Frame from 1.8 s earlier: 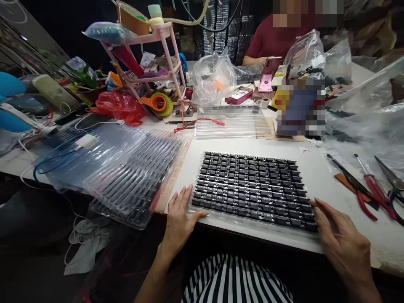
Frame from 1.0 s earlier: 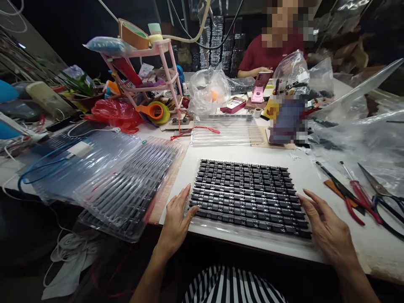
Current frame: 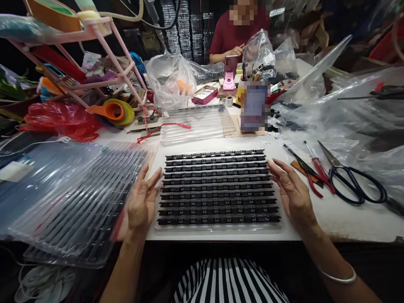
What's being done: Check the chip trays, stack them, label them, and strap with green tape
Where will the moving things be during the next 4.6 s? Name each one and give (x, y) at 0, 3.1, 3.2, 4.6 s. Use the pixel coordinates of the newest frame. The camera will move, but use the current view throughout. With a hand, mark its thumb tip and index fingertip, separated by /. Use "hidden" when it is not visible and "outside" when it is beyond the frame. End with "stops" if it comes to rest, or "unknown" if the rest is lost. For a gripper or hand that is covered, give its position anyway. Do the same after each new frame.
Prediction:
clear ribbed plastic tray lid: (79, 195) (122, 150) (151, 141) (211, 202)
left hand: (146, 179)/(148, 166) (59, 248)/(39, 222) (75, 239)/(66, 211) (22, 285)/(29, 282)

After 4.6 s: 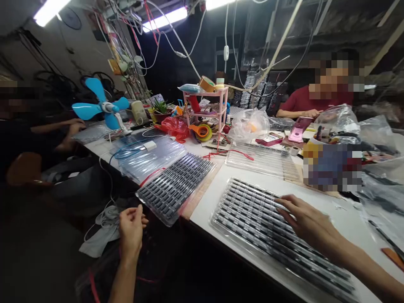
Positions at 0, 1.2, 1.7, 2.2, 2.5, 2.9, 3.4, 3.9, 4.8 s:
clear ribbed plastic tray lid: (268, 226) (326, 250) hidden hidden hidden hidden hidden hidden hidden
tray of black chips: (178, 183) (213, 213) (279, 224) (279, 228) (281, 230) (287, 233) (291, 240) (277, 226) (274, 222)
clear ribbed plastic tray lid: (178, 182) (214, 212) (281, 222) (282, 226) (283, 228) (290, 230) (294, 238) hidden hidden
right hand: (278, 210)/(274, 205) (285, 215)/(274, 203) (353, 251)/(346, 241) (369, 272)/(347, 242) (367, 271)/(346, 240) (380, 276)/(354, 241) (397, 275)/(363, 243) (349, 238)/(346, 246) (358, 254)/(347, 239)

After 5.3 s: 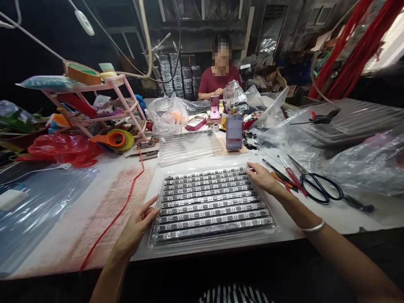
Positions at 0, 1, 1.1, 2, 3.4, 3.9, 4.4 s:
clear ribbed plastic tray lid: (210, 202) (209, 201) (210, 201) hidden (267, 167) (261, 160) (264, 166)
left hand: (161, 207)/(160, 195) (161, 208)/(161, 196) (161, 207)/(161, 195) (148, 191)/(154, 189) (171, 177)/(171, 180) (163, 205)/(164, 194) (242, 270)/(244, 243)
right hand: (247, 169)/(244, 164) (242, 164)/(244, 164) (240, 162)/(246, 164) unknown

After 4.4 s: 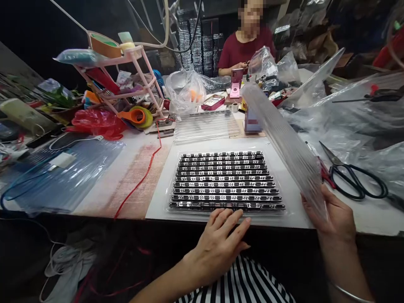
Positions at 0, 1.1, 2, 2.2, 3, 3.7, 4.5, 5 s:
tray of black chips: (225, 180) (225, 180) (225, 180) (225, 180) (225, 180) (225, 180) (224, 181) (234, 198)
clear ribbed plastic tray lid: (285, 151) (286, 150) (300, 140) (303, 137) (257, 163) (230, 183) (223, 180) (234, 197)
left hand: (245, 243)/(250, 222) (215, 226)/(219, 211) (198, 224)/(203, 212) (198, 221)/(204, 211) (168, 204)/(175, 199) (166, 190)/(169, 183) (177, 184)/(181, 173) (179, 219)/(180, 202)

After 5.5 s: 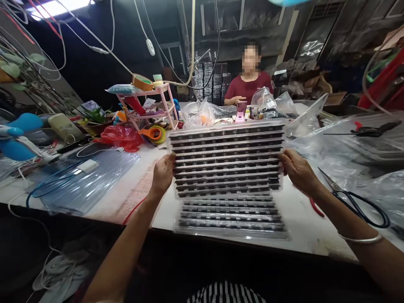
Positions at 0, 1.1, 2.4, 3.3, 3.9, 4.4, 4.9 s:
tray of black chips: (227, 158) (226, 192) (225, 195) (229, 193) (228, 193) (227, 193) (225, 192)
clear ribbed plastic tray lid: (227, 158) (221, 195) (124, 186) (130, 190) stops
left hand: (174, 155)/(179, 163) (184, 192)/(184, 187) (143, 213)/(128, 195) (191, 219)/(186, 195) (189, 222)/(184, 198) unknown
right hand: (279, 156)/(281, 164) (275, 206)/(274, 201) (268, 230)/(271, 203) (229, 239)/(235, 206) (214, 244)/(217, 211) (194, 246)/(196, 211) (209, 242)/(207, 214)

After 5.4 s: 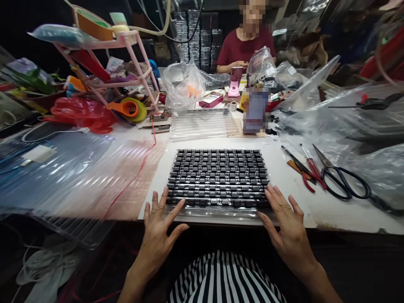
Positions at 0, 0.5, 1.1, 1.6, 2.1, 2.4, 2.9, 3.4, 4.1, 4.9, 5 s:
tray of black chips: (218, 178) (222, 177) (228, 175) stops
small wooden-handled brush: (298, 169) (298, 169) (297, 166) (293, 169) (288, 173) (253, 179) (246, 177) (243, 179) (251, 179) (267, 167) (274, 161)
left hand: (183, 220)/(184, 199) (180, 211)/(167, 186) (182, 204)/(170, 179) (179, 185)/(172, 165) (237, 210)/(245, 203) (236, 204)/(244, 202) (237, 204)/(244, 203) (236, 203)/(243, 206) (237, 202)/(244, 205) (233, 205)/(241, 201) (219, 201)/(226, 193)
right hand: (263, 213)/(266, 191) (266, 212)/(275, 189) (304, 174)/(298, 169) (298, 161)/(298, 163) (294, 167)/(286, 161) (254, 172)/(246, 163) (245, 170)/(240, 158) (238, 175)/(236, 167) (254, 171)/(246, 158) (272, 161)/(264, 149) (282, 152)/(274, 140)

